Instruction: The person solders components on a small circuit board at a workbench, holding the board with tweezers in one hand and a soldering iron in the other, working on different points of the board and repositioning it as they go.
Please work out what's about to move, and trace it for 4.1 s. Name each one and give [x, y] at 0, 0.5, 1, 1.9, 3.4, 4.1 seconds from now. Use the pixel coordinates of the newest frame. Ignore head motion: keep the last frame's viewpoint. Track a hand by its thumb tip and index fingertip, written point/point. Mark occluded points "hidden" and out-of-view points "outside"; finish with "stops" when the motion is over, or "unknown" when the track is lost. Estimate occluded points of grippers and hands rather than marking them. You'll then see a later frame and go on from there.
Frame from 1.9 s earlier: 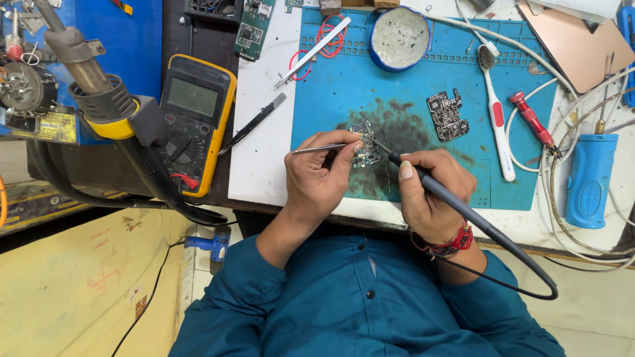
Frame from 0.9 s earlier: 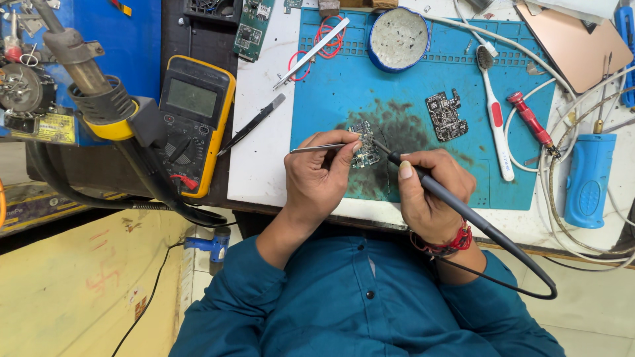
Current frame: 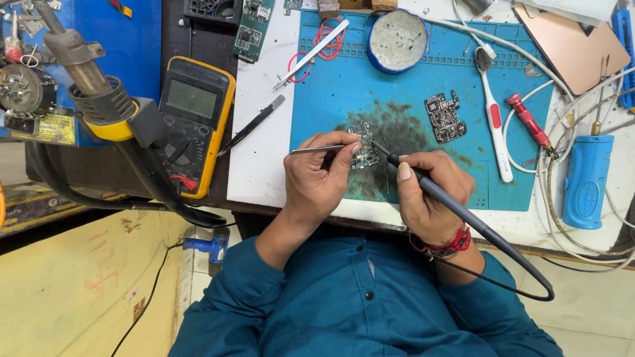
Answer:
silver metal tweezers: [322, 149] [324, 149] [324, 144] [325, 135] stops
right hand: [404, 163]/[407, 161] [404, 163]/[407, 161] [402, 161]/[406, 159] [399, 162]/[401, 160] [402, 161]/[404, 161] [412, 160]/[417, 151]

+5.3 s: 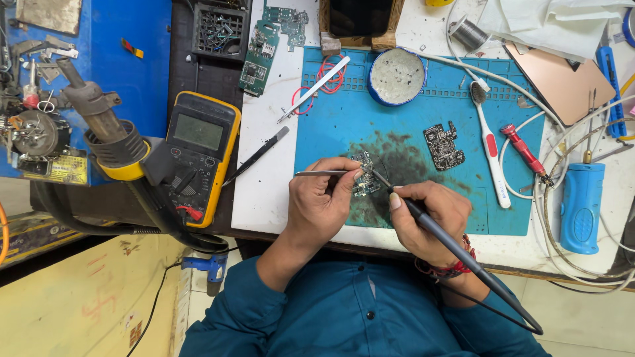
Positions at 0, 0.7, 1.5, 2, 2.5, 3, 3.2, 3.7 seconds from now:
soldering iron with grey handle: [439, 232] [438, 232] [435, 231] [434, 231] [431, 218] [451, 223] stops
right hand: [394, 194]/[400, 191] [395, 194]/[400, 191] [395, 194]/[402, 191] [394, 194]/[401, 191] [399, 185]/[417, 177] [393, 190]/[404, 185] stops

